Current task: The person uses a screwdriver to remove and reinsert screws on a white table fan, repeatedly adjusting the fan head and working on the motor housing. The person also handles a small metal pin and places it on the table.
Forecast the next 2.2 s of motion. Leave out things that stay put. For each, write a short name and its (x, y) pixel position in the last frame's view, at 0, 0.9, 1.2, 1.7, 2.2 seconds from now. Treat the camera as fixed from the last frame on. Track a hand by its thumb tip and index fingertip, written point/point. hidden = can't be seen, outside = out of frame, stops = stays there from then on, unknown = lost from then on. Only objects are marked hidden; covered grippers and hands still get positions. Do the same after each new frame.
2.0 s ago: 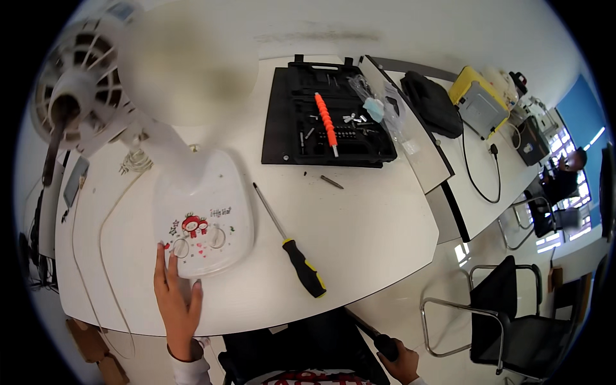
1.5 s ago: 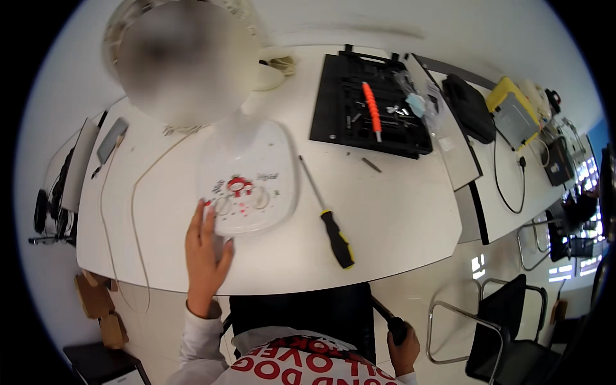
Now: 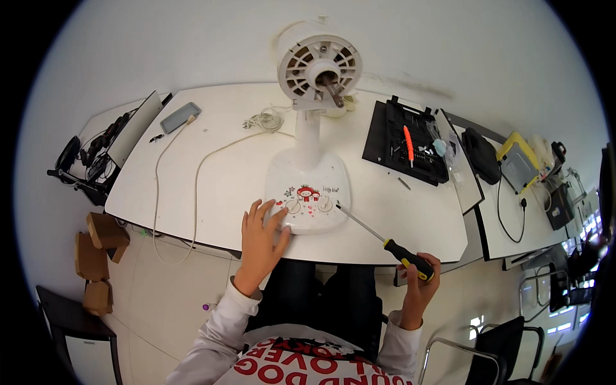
black and yellow screwdriver: (388, 244) (452, 299) (444, 318) (438, 317) (440, 315)
left hand: (283, 230)/(284, 210) (313, 201)/(320, 191) (315, 197)/(308, 192) (316, 196)/(305, 191) (314, 198)/(302, 192)
right hand: (409, 265)/(421, 254) (460, 322)/(461, 317) (454, 342)/(449, 335) (446, 342)/(437, 334) (443, 340)/(436, 330)

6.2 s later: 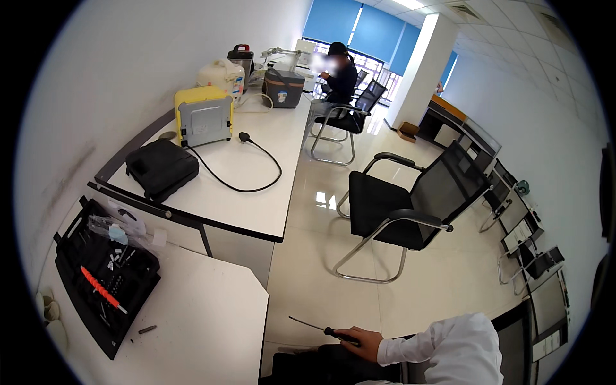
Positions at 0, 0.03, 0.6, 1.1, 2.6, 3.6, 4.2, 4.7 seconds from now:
right hand: (344, 344)/(336, 331) (344, 344)/(336, 331) (350, 344)/(342, 331) (350, 342)/(343, 330) (349, 342)/(341, 330) (345, 342)/(337, 330) (345, 340)/(338, 328) (352, 331)/(345, 320)

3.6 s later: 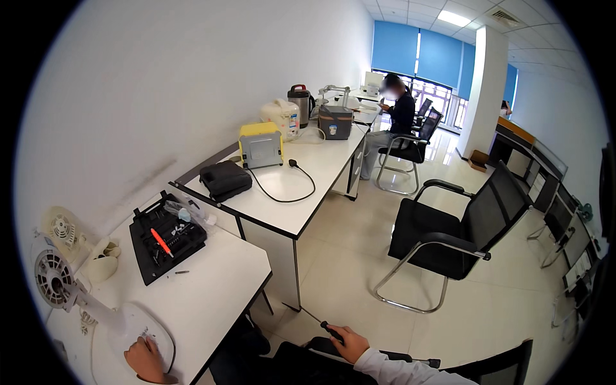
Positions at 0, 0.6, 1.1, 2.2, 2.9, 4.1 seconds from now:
white table fan without blades: (98, 312) (98, 312) (98, 312) (98, 312) (98, 312) (101, 289)
black and yellow screwdriver: (323, 324) (324, 325) (331, 323) (322, 324) (321, 320) (160, 300)
left hand: (146, 340)/(146, 350) (146, 341)/(143, 344) (157, 357)/(151, 345) (155, 353)/(153, 349) (160, 351)/(156, 345) (102, 284)/(88, 274)
right hand: (331, 339)/(329, 327) (333, 338)/(331, 326) (342, 332)/(342, 321) (333, 333)/(332, 324) (335, 331)/(334, 321) (197, 344)/(193, 299)

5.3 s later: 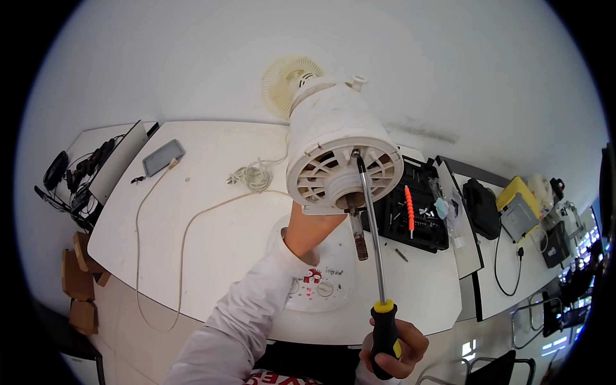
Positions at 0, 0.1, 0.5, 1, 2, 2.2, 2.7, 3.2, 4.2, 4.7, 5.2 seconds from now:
white table fan without blades: (332, 197) (332, 197) (332, 198) (334, 199) (335, 200) (332, 199) (333, 200) (302, 201) (167, 145) (170, 134) (175, 128)
black and yellow screwdriver: (382, 296) (383, 297) (374, 295) (375, 299) (374, 301) (372, 300) (373, 301) (458, 335) (382, 297) (372, 301) (375, 301)
left hand: (350, 202)/(341, 178) (349, 203)/(340, 178) (350, 203)/(341, 177) (352, 205)/(343, 178) (349, 199)/(345, 181) (348, 201)/(343, 182) (347, 205)/(343, 186) (311, 201)/(303, 180) (171, 136)/(162, 121) (176, 127)/(172, 119) (180, 121)/(178, 115)
right hand: (355, 350)/(381, 355) (355, 345)/(377, 354) (350, 346)/(362, 337) (347, 353)/(357, 347) (343, 354)/(352, 353) (342, 354)/(352, 351) (342, 353)/(360, 353) (395, 384)/(414, 375) (360, 329)/(371, 321) (355, 331)/(360, 324) (356, 330)/(361, 322)

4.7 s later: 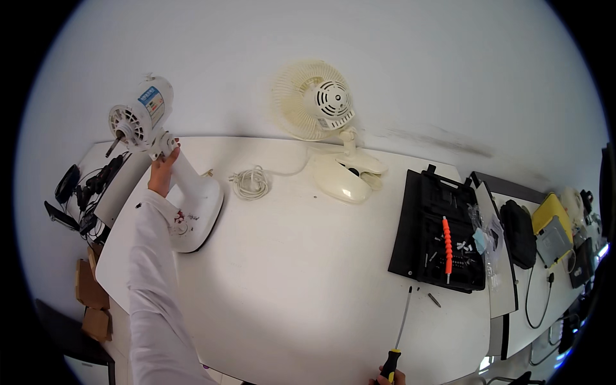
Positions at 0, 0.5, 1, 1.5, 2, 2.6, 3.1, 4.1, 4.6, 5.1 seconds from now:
white table fan without blades: (171, 157) (176, 150) (180, 149) (188, 160) (189, 192) (272, 217) (368, 230) (365, 237) (340, 246) (343, 244)
black and yellow screwdriver: (396, 349) (399, 348) (401, 353) (403, 347) (402, 342) (401, 341) (400, 341) (397, 343) (383, 350) (390, 339)
left hand: (176, 149)/(173, 140) (180, 142)/(179, 134) (181, 140)/(180, 134) (193, 151)/(191, 142) (194, 189)/(197, 174) (293, 228)/(278, 201) (394, 244)/(383, 217) (363, 257)/(362, 226) (333, 269)/(319, 227) (307, 280)/(306, 253)
right hand: (374, 378)/(380, 374) (375, 377)/(382, 372) (376, 383)/(379, 379) (379, 376)/(383, 372) (381, 372)/(387, 366) (377, 371)/(384, 367) (373, 370)/(383, 367) (371, 370)/(383, 367) (373, 382)/(390, 373) (392, 370)/(408, 354)

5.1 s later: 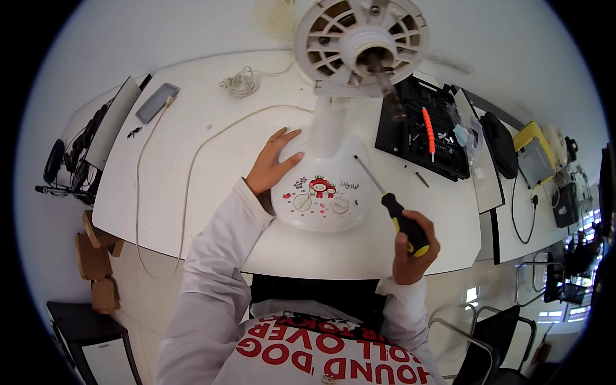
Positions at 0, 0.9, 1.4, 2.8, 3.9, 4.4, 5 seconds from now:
black and yellow screwdriver: (387, 196) (393, 172) (387, 154) (395, 178) (398, 191) (396, 187) (386, 207)
right hand: (394, 232)/(406, 215) (418, 171)/(424, 167) (412, 119)/(412, 136) (419, 168)/(420, 174) (423, 192)/(424, 191) (422, 192)/(423, 193) (402, 212)/(402, 216)

